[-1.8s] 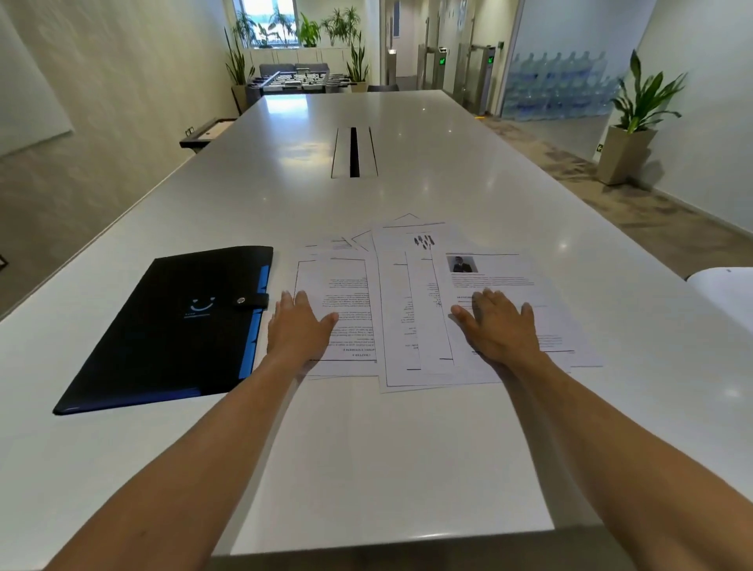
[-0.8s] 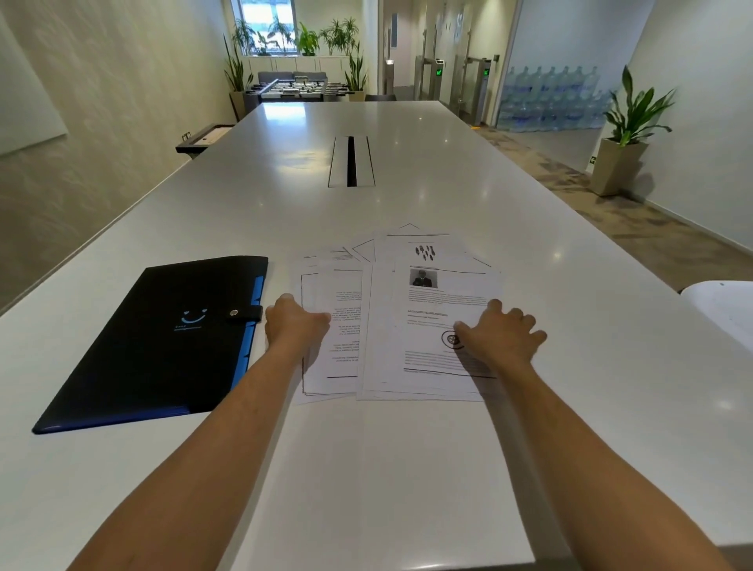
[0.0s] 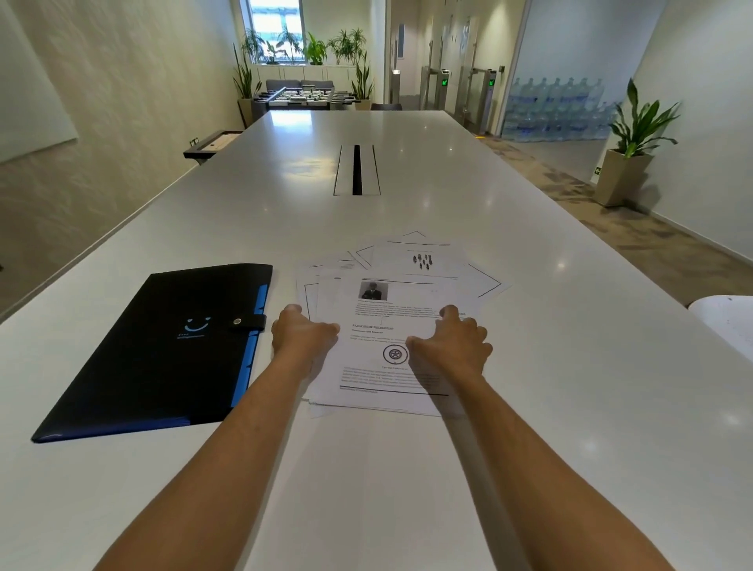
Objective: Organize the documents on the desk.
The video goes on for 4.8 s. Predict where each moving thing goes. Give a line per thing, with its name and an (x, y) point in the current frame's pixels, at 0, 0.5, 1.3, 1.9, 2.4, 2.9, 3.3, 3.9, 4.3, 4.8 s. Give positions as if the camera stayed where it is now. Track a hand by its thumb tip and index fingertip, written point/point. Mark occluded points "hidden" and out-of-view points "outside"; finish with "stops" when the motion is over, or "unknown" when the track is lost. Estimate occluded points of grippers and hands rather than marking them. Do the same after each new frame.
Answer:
stack of white printed documents: (391, 332) (375, 330) (355, 309) (348, 354) (355, 341) (365, 320) (373, 287) (383, 238) (380, 240) (382, 252)
left hand: (337, 328)/(300, 307) (338, 328)/(316, 322) (324, 305)/(318, 281) (316, 334)/(303, 322) (316, 317)/(309, 302) (317, 306)/(312, 285) (321, 275)/(317, 260) (338, 247)/(324, 226) (339, 241)/(317, 218) (341, 239)/(330, 225)
right hand: (410, 339)/(443, 316) (399, 341)/(430, 310) (419, 301)/(433, 308) (428, 317)/(430, 291) (446, 325)/(444, 298) (459, 282)/(462, 279) (451, 247)/(438, 247) (435, 225)/(434, 206) (420, 235)/(433, 206) (421, 255)/(434, 231)

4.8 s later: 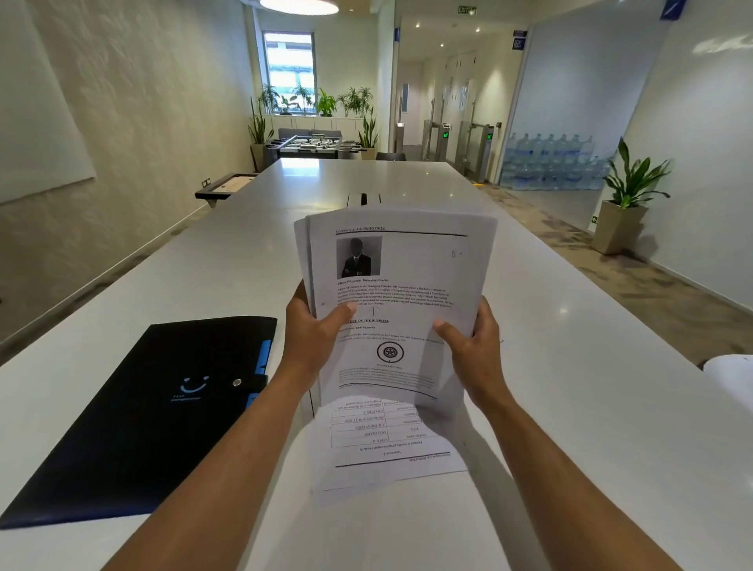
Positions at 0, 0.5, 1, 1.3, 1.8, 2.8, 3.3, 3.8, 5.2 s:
stack of white printed documents: (394, 318) (398, 315) (398, 318) (401, 316) (408, 383) (393, 396) (386, 395) (394, 338) (426, 361)
left hand: (352, 303)/(341, 287) (357, 288)/(339, 260) (350, 306)/(338, 287) (352, 305)/(339, 293) (340, 362)/(305, 349) (334, 370)/(325, 368) (344, 375)/(333, 349) (347, 326)/(336, 293) (336, 348)/(310, 340)
right hand: (435, 322)/(448, 297) (439, 322)/(457, 286) (443, 328)/(464, 304) (443, 326)/(457, 308) (457, 374)/(461, 362) (432, 388)/(443, 373) (433, 390)/(436, 375) (450, 330)/(456, 309) (468, 357)/(472, 333)

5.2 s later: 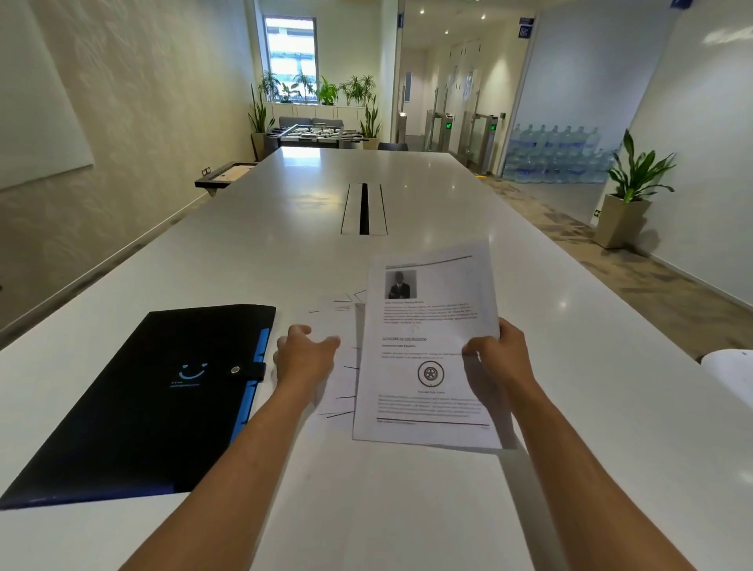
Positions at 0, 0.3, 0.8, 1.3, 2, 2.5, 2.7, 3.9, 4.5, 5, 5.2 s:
stack of white printed documents: (424, 351) (420, 365) (409, 380) (410, 368) (400, 381) (399, 373) (401, 355) (409, 296) (405, 310) stops
left hand: (335, 337)/(309, 328) (336, 337)/(303, 328) (329, 338)/(299, 333) (333, 347)/(307, 339) (348, 347)/(318, 333) (352, 356)/(336, 325) (351, 342)/(326, 307) (367, 278)/(336, 248) (368, 256)/(328, 216) (356, 238)/(312, 186) (366, 234)/(344, 191)
right hand: (466, 348)/(470, 324) (472, 353)/(470, 348) (460, 358)/(465, 352) (472, 364)/(477, 353) (449, 357)/(455, 355) (447, 360)/(450, 356) (445, 351)/(453, 341) (450, 295)/(453, 273) (452, 286)/(472, 252) (460, 265)/(504, 216) (461, 252)/(508, 192)

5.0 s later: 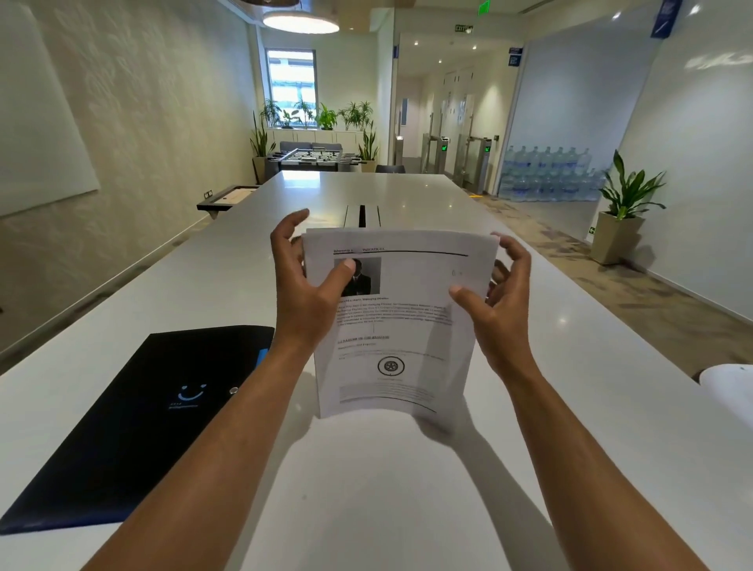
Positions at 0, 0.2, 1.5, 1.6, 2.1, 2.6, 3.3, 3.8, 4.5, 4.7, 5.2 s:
stack of white printed documents: (394, 327) (398, 327) (394, 321) (395, 317) (400, 325) (406, 305) (419, 324) (406, 346) stops
left hand: (350, 262)/(308, 214) (359, 258)/(338, 219) (341, 303)/(334, 290) (339, 300)/(332, 284) (358, 334)/(350, 319) (384, 331)/(371, 311) (333, 326)/(272, 303) (338, 338)/(295, 291) (330, 304)/(332, 282) (325, 301)/(328, 277) (320, 299)/(323, 272)
right hand: (450, 286)/(490, 239) (450, 274)/(491, 217) (438, 317)/(445, 295) (438, 315)/(451, 291) (433, 360)/(445, 338) (451, 362)/(460, 347) (480, 326)/(483, 318) (467, 341)/(476, 327) (480, 317)/(485, 289) (482, 316)/(491, 285) (482, 316)/(503, 280)

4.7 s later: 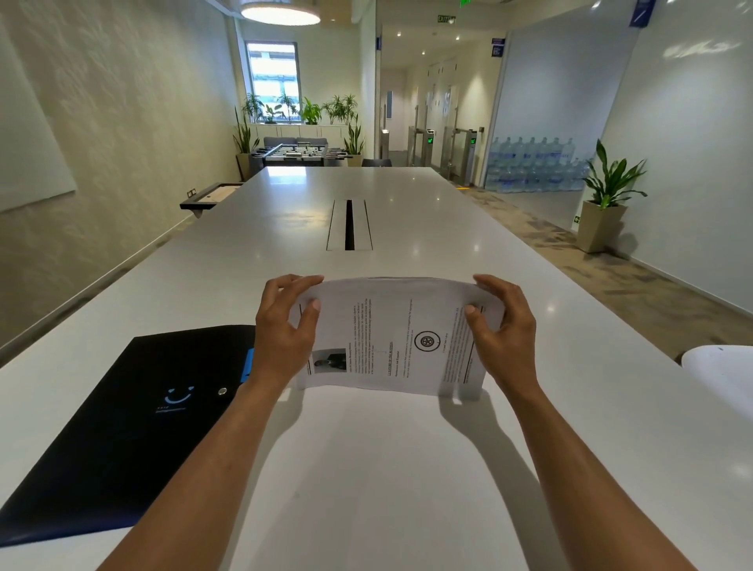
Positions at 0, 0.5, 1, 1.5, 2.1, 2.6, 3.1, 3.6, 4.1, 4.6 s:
stack of white printed documents: (394, 337) (394, 335) (395, 327) (395, 329) (404, 316) (383, 296) (381, 274) (388, 312) (391, 313) (381, 359)
left hand: (312, 298)/(314, 273) (307, 296)/(309, 269) (312, 305)/(297, 281) (317, 330)/(299, 307) (313, 323)/(303, 304) (349, 307)/(333, 293) (324, 263)/(317, 254) (343, 319)/(331, 306) (346, 325)/(331, 313) (343, 353)/(331, 338)
right hand: (470, 307)/(477, 276) (470, 308)/(489, 271) (464, 322)/(473, 302) (461, 343)/(469, 320) (467, 345)/(471, 324) (415, 367)/(431, 342) (442, 320)/(478, 278) (425, 343)/(431, 318) (430, 340)/(438, 335) (424, 357)/(434, 338)

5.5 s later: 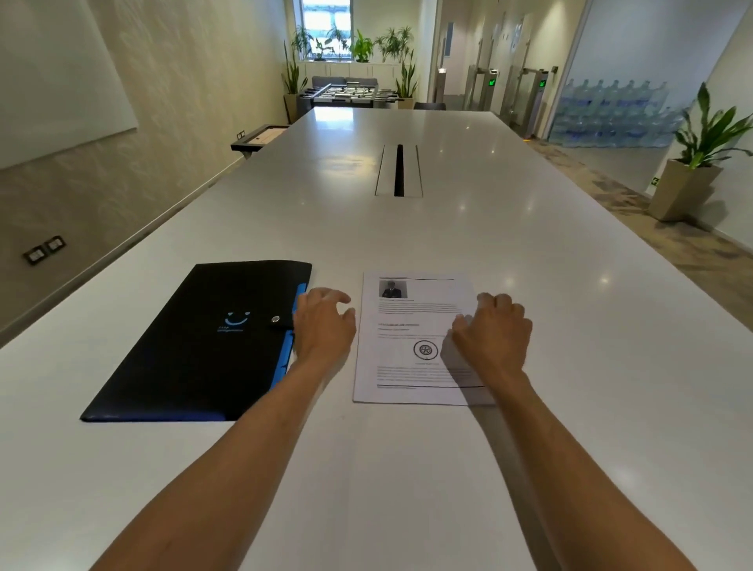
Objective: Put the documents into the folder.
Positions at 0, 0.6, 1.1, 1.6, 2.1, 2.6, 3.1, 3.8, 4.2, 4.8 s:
black folder with blue dividers: (212, 338) (212, 338) (216, 334) (215, 335) (214, 334) (215, 326) (232, 311) (247, 305) (262, 305) (276, 320)
left hand: (348, 309)/(345, 297) (264, 321)/(267, 300) (261, 327)/(266, 304) (270, 317)/(266, 301) (299, 329)/(301, 304) (294, 311)/(298, 291) (316, 304)/(259, 241) (294, 299)/(264, 236) (283, 274)/(277, 238) (330, 300)/(326, 307)
right hand: (465, 319)/(482, 311) (290, 326)/(298, 320) (272, 319)/(287, 316) (288, 309)/(289, 288) (315, 311)/(318, 296) (325, 300)/(319, 285) (336, 288)/(330, 275) (348, 278)/(340, 266) (355, 278)/(358, 265) (465, 300)/(493, 291)

